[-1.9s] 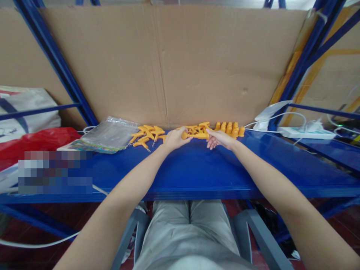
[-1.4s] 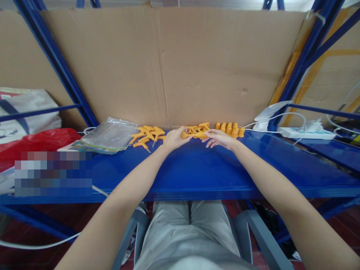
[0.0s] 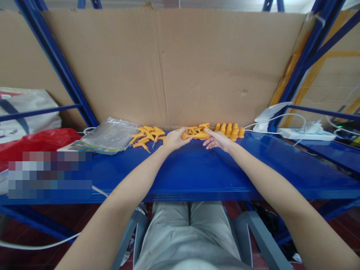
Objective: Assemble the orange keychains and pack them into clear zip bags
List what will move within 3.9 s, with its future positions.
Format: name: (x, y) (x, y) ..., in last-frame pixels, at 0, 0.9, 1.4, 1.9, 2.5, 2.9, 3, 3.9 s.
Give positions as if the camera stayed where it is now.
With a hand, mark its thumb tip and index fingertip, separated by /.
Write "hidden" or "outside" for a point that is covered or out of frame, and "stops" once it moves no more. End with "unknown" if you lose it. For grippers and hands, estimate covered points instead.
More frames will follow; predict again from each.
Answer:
orange corkscrew with sleeve: (196, 136) (220, 121) (215, 123) (214, 128) stops
orange T-handle corkscrew: (162, 138) hidden hidden hidden (171, 148) (176, 148) stops
left hand: (190, 138)/(186, 133) (171, 141)/(171, 137) (167, 139)/(173, 137) (172, 140)/(176, 140) (172, 140)/(177, 140) (173, 140)/(180, 141) stops
right hand: (203, 128)/(202, 137) (219, 121)/(225, 120) (213, 126)/(217, 121) (215, 130)/(218, 124) (227, 132)/(222, 127) (220, 126)/(217, 125) (218, 126)/(216, 126) (224, 127)/(222, 125)

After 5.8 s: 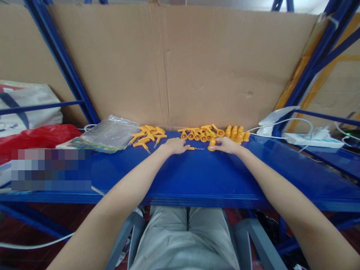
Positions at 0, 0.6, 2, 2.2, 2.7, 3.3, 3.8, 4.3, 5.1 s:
orange T-handle corkscrew: (191, 149) (196, 146) (196, 138) (196, 138) (193, 137) stops
orange plastic sleeve: (212, 145) (213, 141) (208, 137) stops
left hand: (189, 145)/(183, 148) (193, 147)/(191, 148) (191, 139)/(191, 137) (191, 139)/(191, 136) (191, 138)/(190, 135) stops
right hand: (210, 147)/(214, 148) (217, 146)/(215, 141) (209, 140)/(206, 135) (209, 141)/(207, 135) (208, 137)/(208, 135) (208, 132)/(212, 141) (207, 137)/(210, 137) (209, 137)/(212, 137) (209, 131)/(209, 138)

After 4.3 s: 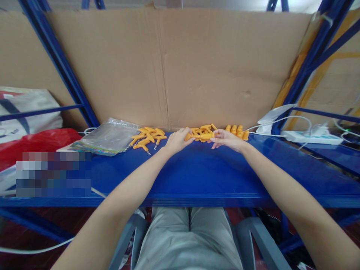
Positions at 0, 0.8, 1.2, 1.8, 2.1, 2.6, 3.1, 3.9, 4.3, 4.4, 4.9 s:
orange T-handle corkscrew: (191, 137) (191, 136) (191, 135) (191, 135) (191, 136) (191, 136) (195, 133) (208, 124) stops
orange plastic sleeve: (205, 137) (206, 136) (206, 135) (206, 136) (206, 136) (206, 136) (211, 133) (213, 130) hidden hidden hidden
orange T-handle corkscrew: (160, 138) (160, 138) (160, 138) (160, 138) (160, 138) (160, 138) (160, 138) hidden hidden hidden (177, 141)
left hand: (192, 138)/(190, 134) (192, 137)/(190, 133) (193, 136)/(191, 132) (193, 137)/(190, 133) (192, 137)/(190, 133) (192, 137)/(191, 132) (186, 133)/(183, 125) (166, 143)/(165, 138) (167, 141)/(167, 139) (168, 141)/(169, 139) (173, 142)/(178, 142)
right hand: (208, 136)/(212, 137) (208, 131)/(208, 138) (208, 130)/(210, 138) (208, 130)/(207, 137) (208, 130)/(208, 139) (209, 129)/(208, 138) (214, 128)/(213, 132) (210, 131)/(212, 128) (211, 133)/(212, 126) (212, 132)/(214, 125) (227, 135)/(223, 128)

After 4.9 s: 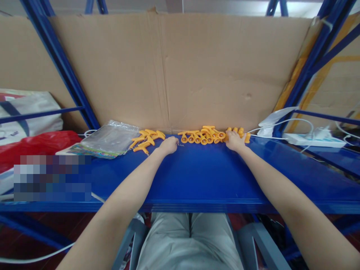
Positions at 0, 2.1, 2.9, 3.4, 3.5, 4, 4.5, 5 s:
orange T-handle corkscrew: (178, 144) (180, 147) (188, 141) stops
orange plastic sleeve: hidden (230, 132) (212, 140) (207, 140) (206, 140) (205, 138) stops
left hand: (173, 144)/(178, 144) (173, 147)/(175, 145) (184, 143)/(185, 139) (189, 142)/(188, 138) (191, 143)/(189, 138) (190, 139)/(186, 136) stops
right hand: (228, 138)/(224, 130) (227, 136)/(229, 133) (210, 142)/(205, 140) (205, 142)/(199, 138) (205, 142)/(199, 138) (207, 142)/(201, 130) (208, 131)/(205, 135) (208, 129)/(210, 144)

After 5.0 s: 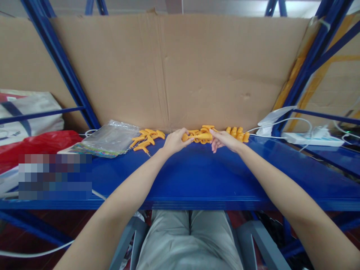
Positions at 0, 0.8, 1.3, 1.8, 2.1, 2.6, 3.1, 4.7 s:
orange T-handle corkscrew: (188, 137) (188, 138) (189, 138) (190, 136) (199, 126) (207, 125) stops
orange plastic sleeve: (205, 137) (205, 138) (205, 138) (205, 135) (213, 127) (213, 131) hidden hidden
left hand: (191, 138)/(187, 135) (192, 139)/(188, 136) (192, 139)/(187, 136) (192, 139)/(189, 134) (186, 137)/(185, 132) (161, 146)/(162, 140) unknown
right hand: (207, 128)/(209, 143) (207, 127)/(209, 144) (205, 134)/(207, 141) (207, 130)/(206, 135) (213, 124)/(216, 127) (210, 132)/(210, 128) (206, 136)/(205, 131) (229, 136)/(228, 135)

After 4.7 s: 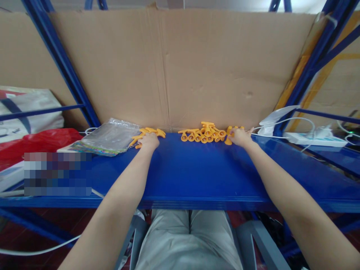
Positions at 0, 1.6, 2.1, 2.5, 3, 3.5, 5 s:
orange T-handle corkscrew: hidden hidden (175, 133) (185, 137) (187, 136) stops
orange plastic sleeve: (229, 140) (214, 146) (211, 140) (211, 141) (211, 139) (212, 139) (204, 136)
right hand: (231, 135)/(229, 135) (211, 151)/(213, 149) (211, 143)/(207, 141) (211, 144)/(207, 140) (210, 142)/(206, 137) (211, 142)/(208, 138) (205, 139)/(204, 132)

